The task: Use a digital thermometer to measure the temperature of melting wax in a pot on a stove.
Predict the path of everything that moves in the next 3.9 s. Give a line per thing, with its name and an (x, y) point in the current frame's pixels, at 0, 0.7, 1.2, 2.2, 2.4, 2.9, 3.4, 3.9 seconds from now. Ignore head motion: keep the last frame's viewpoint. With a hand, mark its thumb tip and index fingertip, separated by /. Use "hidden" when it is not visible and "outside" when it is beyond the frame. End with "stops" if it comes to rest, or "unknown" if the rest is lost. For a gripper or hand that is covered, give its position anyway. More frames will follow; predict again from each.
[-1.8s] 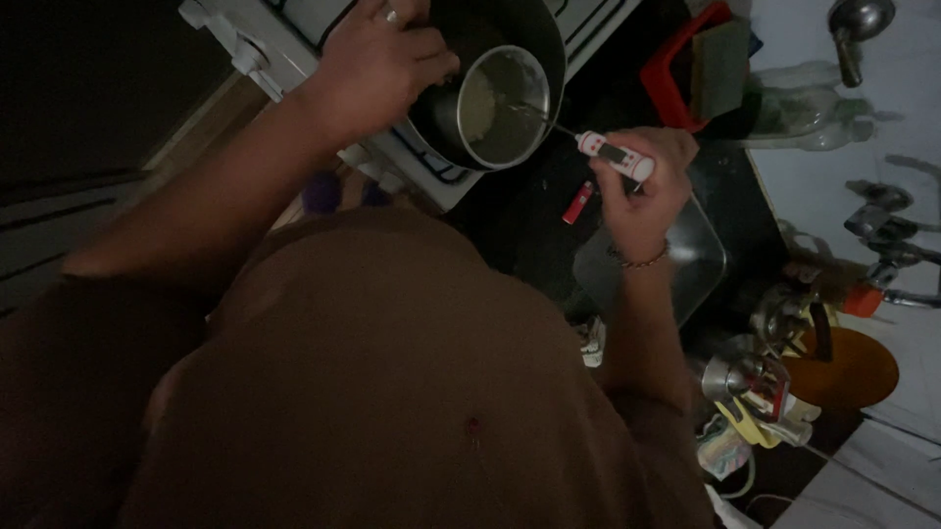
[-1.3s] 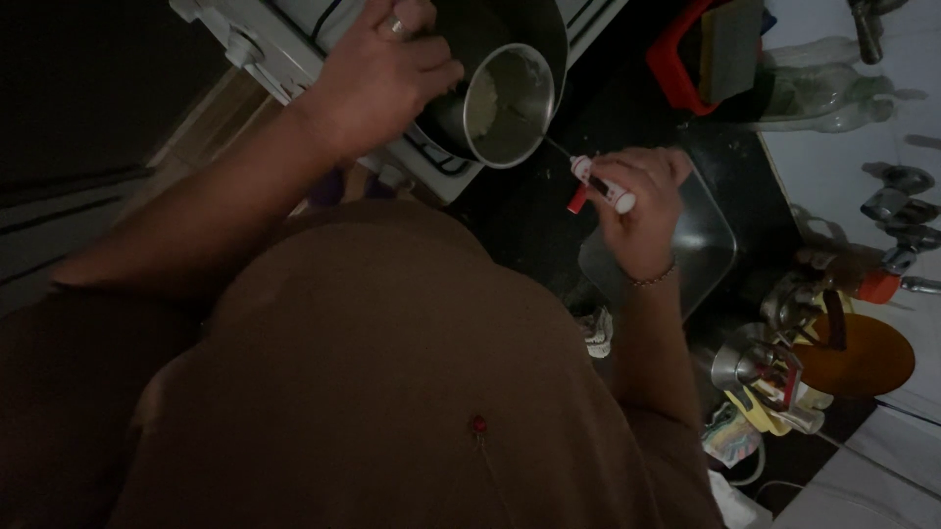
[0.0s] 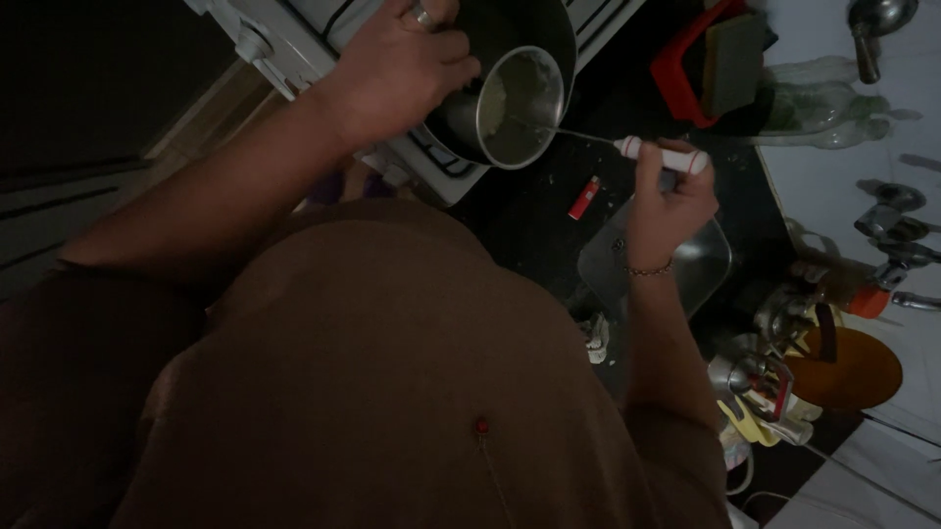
white digital probe thermometer: (660, 154) (710, 150) (629, 194) (654, 216) (672, 173) (660, 132) (671, 115) (721, 74)
small metal pot of wax: (519, 107) (520, 108) (516, 103) (512, 97) (516, 98) (503, 94) stops
left hand: (440, 73)/(463, 64) (437, 76)/(460, 70) (438, 70)/(460, 60) (446, 56)/(458, 49) (446, 51)/(463, 47) (429, 35)/(464, 23) (433, 32)/(463, 25) (434, 30)/(459, 25)
right hand: (652, 147)/(657, 144) (694, 131)/(699, 136) (618, 196)/(623, 183) (634, 216)/(653, 200) (647, 171)/(675, 154) (636, 141)/(650, 121) (640, 126)/(663, 103) (701, 79)/(721, 62)

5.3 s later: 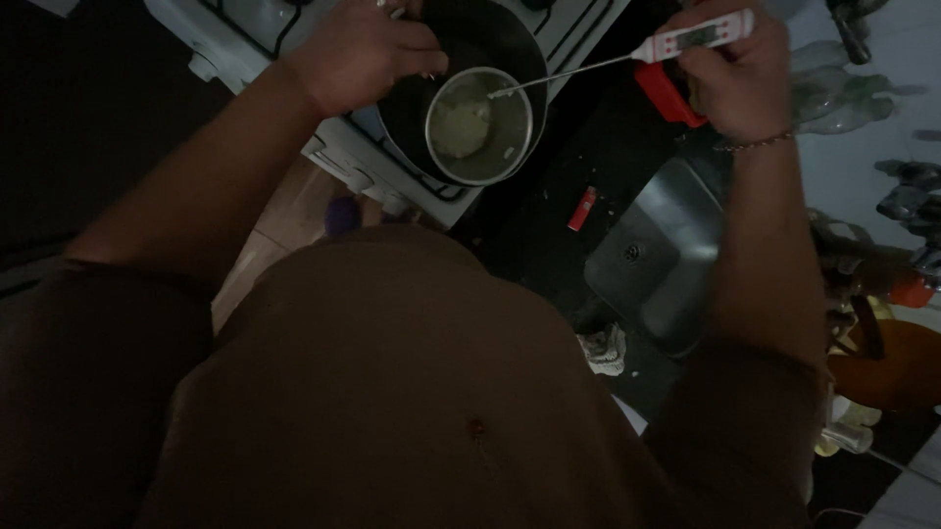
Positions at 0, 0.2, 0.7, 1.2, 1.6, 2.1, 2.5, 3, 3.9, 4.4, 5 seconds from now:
white digital probe thermometer: (695, 37) (674, 49) (669, 45) (658, 55) (644, 85) (648, 90) (614, 72) (600, 76) (613, 59) (624, 54) (634, 63)
small metal pot of wax: (479, 125) (482, 122) (482, 122) (481, 126) (482, 123) (483, 108) stops
left hand: (407, 58)/(438, 60) (410, 60)/(438, 58) (406, 53)/(438, 56) (412, 55)/(440, 58) (413, 62)/(439, 60) (407, 52)/(433, 49) (415, 47)/(437, 36) (408, 49)/(437, 40) stops
right hand: (689, 45)/(683, 40) (670, 55)/(668, 41) (668, 51)/(666, 38) (664, 66)/(657, 50) (650, 89)/(641, 76) (640, 98)/(646, 74) (590, 82)/(604, 57) (585, 89)/(588, 69) (597, 73)/(607, 52) (608, 71)/(613, 44) (623, 78)/(626, 57)

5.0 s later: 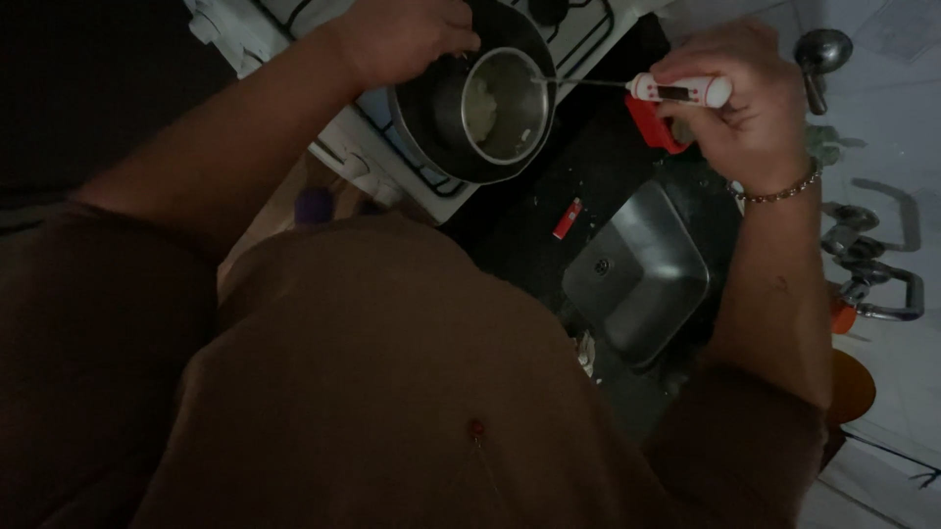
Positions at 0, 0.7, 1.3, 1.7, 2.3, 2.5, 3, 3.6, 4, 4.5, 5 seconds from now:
white digital probe thermometer: (676, 91) (673, 118) (646, 111) (640, 99) (644, 131) (638, 152) (648, 153) (629, 170) (621, 205) (612, 187) (580, 211)
small metal pot of wax: (504, 104) (504, 103) (507, 105) (507, 107) (508, 113) (509, 117) (513, 119) (507, 127) (504, 132) (498, 145) (492, 130)
left hand: (446, 43)/(474, 41) (446, 43)/(472, 40) (436, 51)/(467, 43) (442, 51)/(468, 46) (431, 77)/(455, 67) (431, 91)/(455, 83) (434, 114)/(449, 108) (435, 120)/(443, 116) (430, 112)/(444, 111) (425, 108)/(442, 108) (413, 101)/(440, 98)
right hand: (661, 104)/(671, 85) (653, 128)/(670, 105) (632, 122)/(640, 98) (625, 108)/(637, 82) (631, 136)/(645, 112) (615, 160)/(634, 138) (626, 155)/(648, 136) (616, 169)/(633, 159) (612, 211)/(628, 194) (601, 190)/(615, 177) (572, 213)/(581, 201)

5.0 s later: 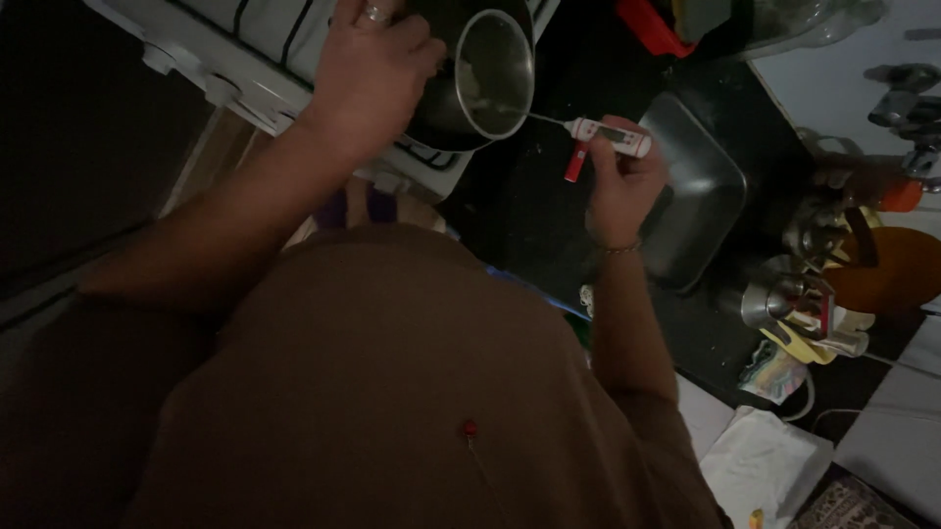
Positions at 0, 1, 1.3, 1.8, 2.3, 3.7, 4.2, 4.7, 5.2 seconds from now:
white digital probe thermometer: (609, 135) (625, 179) (640, 178) (637, 106) (613, 138) (605, 167) (616, 66) (634, 80) (611, 83)
small metal pot of wax: (494, 73) (502, 75) (488, 68) (486, 71) (488, 65) (472, 71) stops
left hand: (405, 67)/(431, 55) (404, 57)/(426, 52) (380, 62)/(414, 49) (380, 59)/(405, 51) (399, 65)/(406, 56) stops
right hand: (600, 140)/(607, 124) (607, 177)/(614, 170) (618, 181)/(631, 169) (614, 103)/(637, 88) (589, 131)/(611, 122) (608, 168)/(591, 158) (599, 65)/(614, 50) (615, 76)/(637, 66) (593, 83)/(611, 68)

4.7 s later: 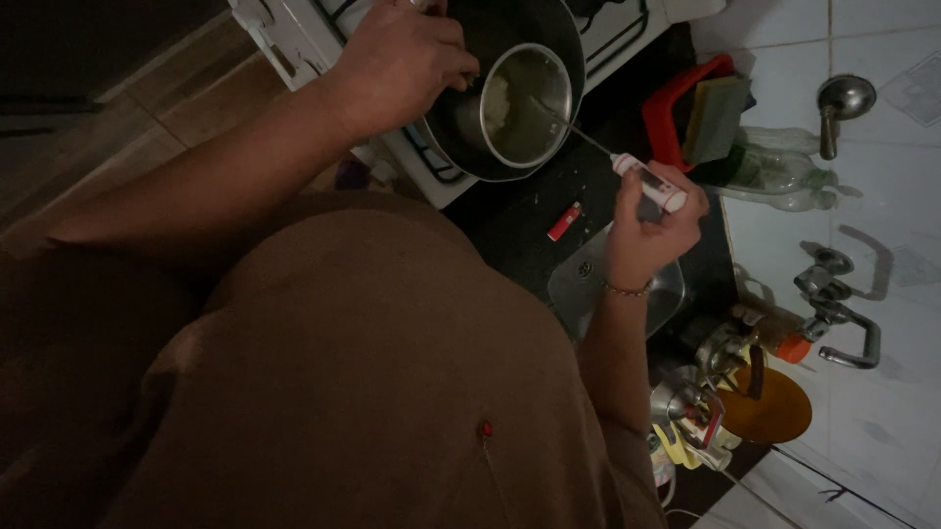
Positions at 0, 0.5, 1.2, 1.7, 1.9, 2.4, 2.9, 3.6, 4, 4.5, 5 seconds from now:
white digital probe thermometer: (648, 181) (629, 174) (616, 192) (630, 208) (628, 209) (616, 217) (603, 218) (669, 139) (674, 122) (700, 132) (682, 162)
left hand: (456, 73)/(463, 71) (455, 72)/(465, 69) (452, 63)/(467, 62) (452, 59)/(468, 56) (452, 61)/(472, 58) (445, 60)/(470, 57) (446, 58)/(475, 53) stops
right hand: (635, 170)/(655, 171) (614, 167)/(635, 162) (593, 186)/(617, 174) (606, 207)/(629, 192) (607, 209)/(629, 192) (609, 216)/(611, 203) (614, 236)/(597, 223) (656, 127)/(670, 131) (658, 103)/(670, 114) (683, 109)/(702, 125) (658, 157)/(692, 147)

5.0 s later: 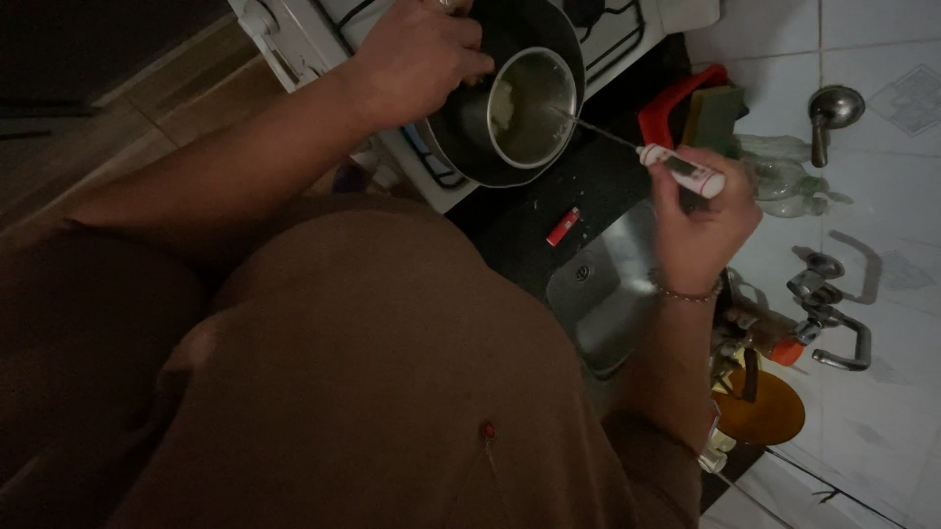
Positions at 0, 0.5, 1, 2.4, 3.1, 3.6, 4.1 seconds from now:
white digital probe thermometer: (681, 169) (658, 188) (665, 176) (674, 169) (693, 186) (665, 182) (666, 176)
right hand: (657, 163)/(690, 155) (647, 193)/(660, 180) (657, 179)/(654, 168) (662, 162)/(675, 163) (680, 189)/(695, 172) (667, 195)/(670, 184) (658, 183)/(675, 166)

